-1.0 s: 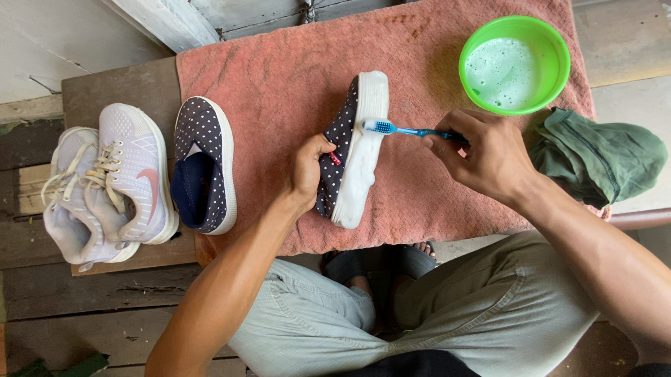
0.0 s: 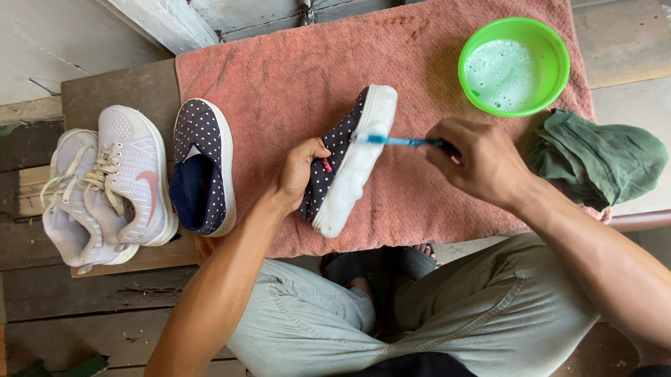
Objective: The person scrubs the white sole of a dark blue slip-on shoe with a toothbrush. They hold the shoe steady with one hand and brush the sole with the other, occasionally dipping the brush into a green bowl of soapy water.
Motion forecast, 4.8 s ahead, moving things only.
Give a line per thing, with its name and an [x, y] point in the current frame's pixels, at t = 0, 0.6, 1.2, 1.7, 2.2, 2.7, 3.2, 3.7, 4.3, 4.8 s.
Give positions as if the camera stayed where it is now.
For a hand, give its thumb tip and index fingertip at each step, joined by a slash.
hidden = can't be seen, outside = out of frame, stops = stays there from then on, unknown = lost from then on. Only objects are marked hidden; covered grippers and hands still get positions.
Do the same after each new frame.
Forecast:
navy polka-dot slip-on shoe: [348, 160] [348, 162] [343, 142] [344, 146] [344, 146] [335, 142] [349, 149] stops
blue toothbrush: [413, 142] [411, 151] [392, 166] [400, 157] [397, 173] [388, 198] [411, 148] [421, 134] [414, 143] [425, 132]
left hand: [333, 152]/[335, 155] [326, 150]/[328, 153] [310, 137]/[315, 139] [312, 137]/[315, 140] [315, 138]/[313, 145] [312, 138]/[309, 146] [327, 146]/[326, 158] [328, 150]/[329, 155] [325, 146]/[326, 153] [327, 152]/[330, 153]
right hand: [425, 150]/[427, 145] [424, 160]/[425, 154] [404, 172]/[400, 173] [412, 163]/[412, 163] [411, 175]/[412, 174] [402, 199]/[402, 200] [425, 155]/[425, 156] [433, 141]/[431, 144] [431, 148]/[427, 153] [436, 139]/[438, 138]

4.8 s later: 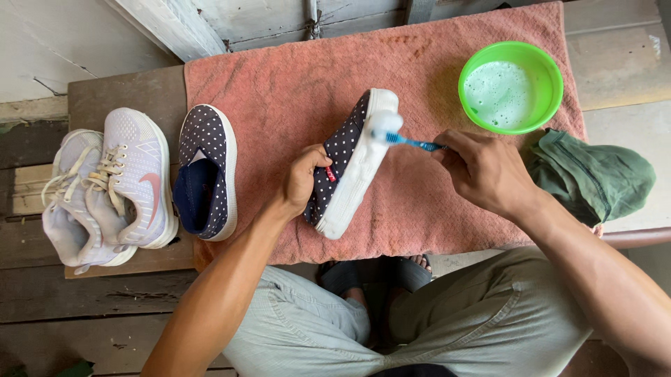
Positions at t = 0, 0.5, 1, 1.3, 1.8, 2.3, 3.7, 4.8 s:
navy polka-dot slip-on shoe: [351, 163] [353, 171] [354, 168] [340, 168] [342, 172] [350, 172] [347, 161] [341, 150]
blue toothbrush: [426, 146] [425, 145] [433, 133] [424, 135] [430, 135] [428, 144] [467, 97] [532, 118]
left hand: [330, 161]/[333, 162] [333, 166]/[337, 167] [333, 164]/[340, 165] [334, 142]/[337, 162] [345, 150]/[322, 177] [343, 155]/[323, 178] [342, 140]/[327, 167] [325, 135]/[341, 139]
right hand: [436, 153]/[438, 152] [437, 151]/[434, 151] [444, 140]/[443, 138] [435, 142]/[436, 138] [441, 141]/[439, 134] [439, 146]/[433, 144] [480, 108]/[477, 112] [615, 163]/[666, 124]

